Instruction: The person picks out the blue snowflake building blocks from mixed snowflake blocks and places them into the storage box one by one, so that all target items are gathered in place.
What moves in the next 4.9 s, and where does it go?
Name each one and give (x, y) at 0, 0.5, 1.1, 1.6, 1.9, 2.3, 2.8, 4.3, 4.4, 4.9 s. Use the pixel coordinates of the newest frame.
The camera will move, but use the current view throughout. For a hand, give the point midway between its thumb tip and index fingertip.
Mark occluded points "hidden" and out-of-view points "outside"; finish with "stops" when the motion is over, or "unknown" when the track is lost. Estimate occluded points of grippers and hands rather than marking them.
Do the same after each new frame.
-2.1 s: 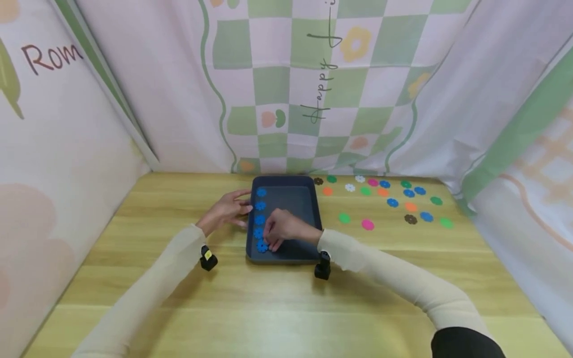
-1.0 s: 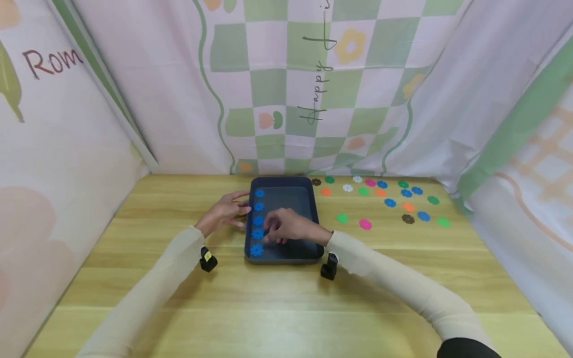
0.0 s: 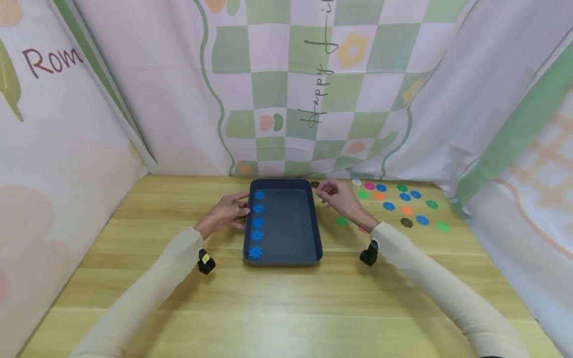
blue snowflake block: (381, 188) (381, 188) (381, 188) (381, 188) (381, 188) (380, 187) (382, 187) (352, 182) (345, 181) (289, 184)
right hand: (330, 192) (362, 187) (381, 181) (393, 180) (394, 183) (391, 190) (393, 188) (367, 179) (358, 178) (304, 182)

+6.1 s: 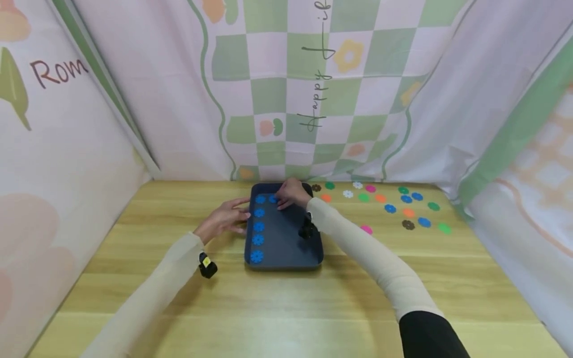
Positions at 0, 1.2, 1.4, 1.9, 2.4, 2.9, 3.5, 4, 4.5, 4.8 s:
blue snowflake block: (390, 209) (390, 209) (390, 209) (390, 209) (390, 208) (391, 206) (356, 196) (305, 197) (278, 205) (274, 209)
right hand: (288, 197) (347, 177) (363, 180) (398, 194) (403, 209) (401, 208) (371, 194) (321, 195) (294, 203) (289, 207)

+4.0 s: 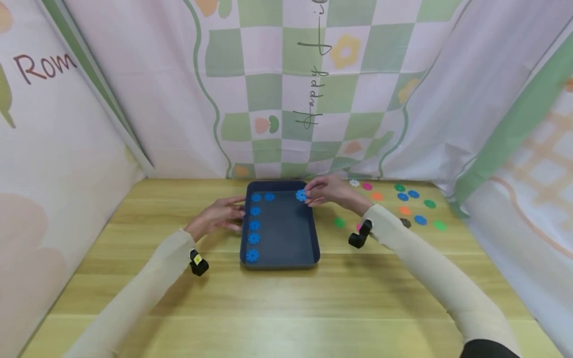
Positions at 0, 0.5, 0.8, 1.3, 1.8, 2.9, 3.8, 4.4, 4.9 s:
blue snowflake block: (302, 196) (275, 204) (270, 208) stops
right hand: (318, 193) (290, 202) (285, 205) (285, 208) (287, 204) (341, 189) (401, 197) (426, 204) (433, 216)

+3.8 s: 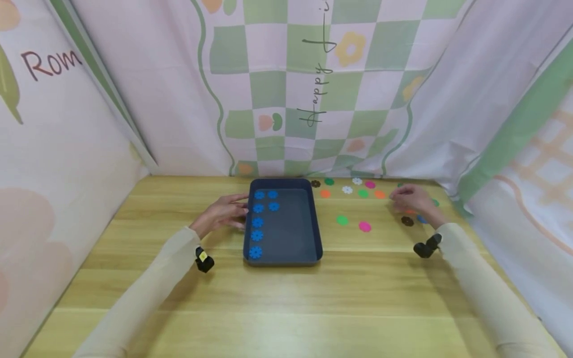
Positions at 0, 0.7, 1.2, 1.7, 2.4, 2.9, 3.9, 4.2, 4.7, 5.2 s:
blue snowflake block: (423, 219) (423, 219) (423, 215) (386, 206) (333, 193) (289, 211) (275, 219) stops
right hand: (404, 195) (429, 203) (436, 215) unknown

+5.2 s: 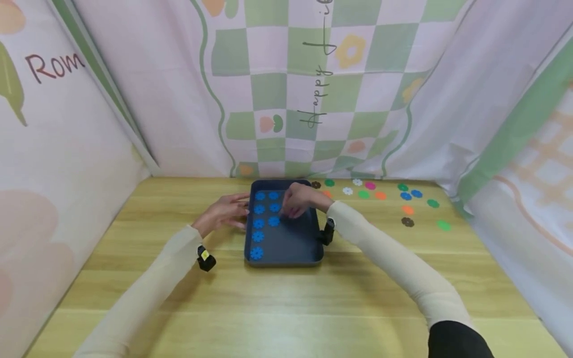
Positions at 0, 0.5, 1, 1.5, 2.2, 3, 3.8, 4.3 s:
right hand: (297, 211) (328, 198) (375, 190) (412, 190) (420, 192) (418, 196) (416, 198) (412, 195)

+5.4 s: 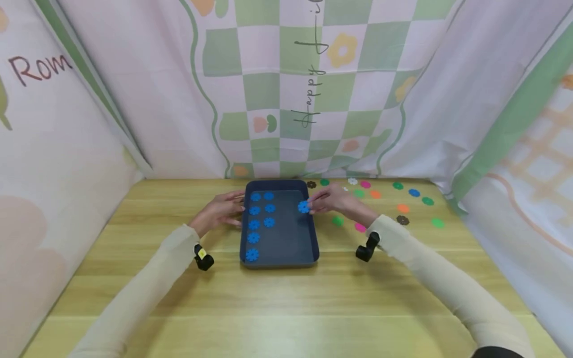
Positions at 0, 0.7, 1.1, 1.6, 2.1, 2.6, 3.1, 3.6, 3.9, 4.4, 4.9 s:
blue snowflake block: (304, 207) (271, 236) stops
right hand: (321, 205) (289, 231) (285, 234) (288, 225) (312, 197) (347, 188) (390, 185) (427, 185) (428, 189) (420, 194) (419, 195)

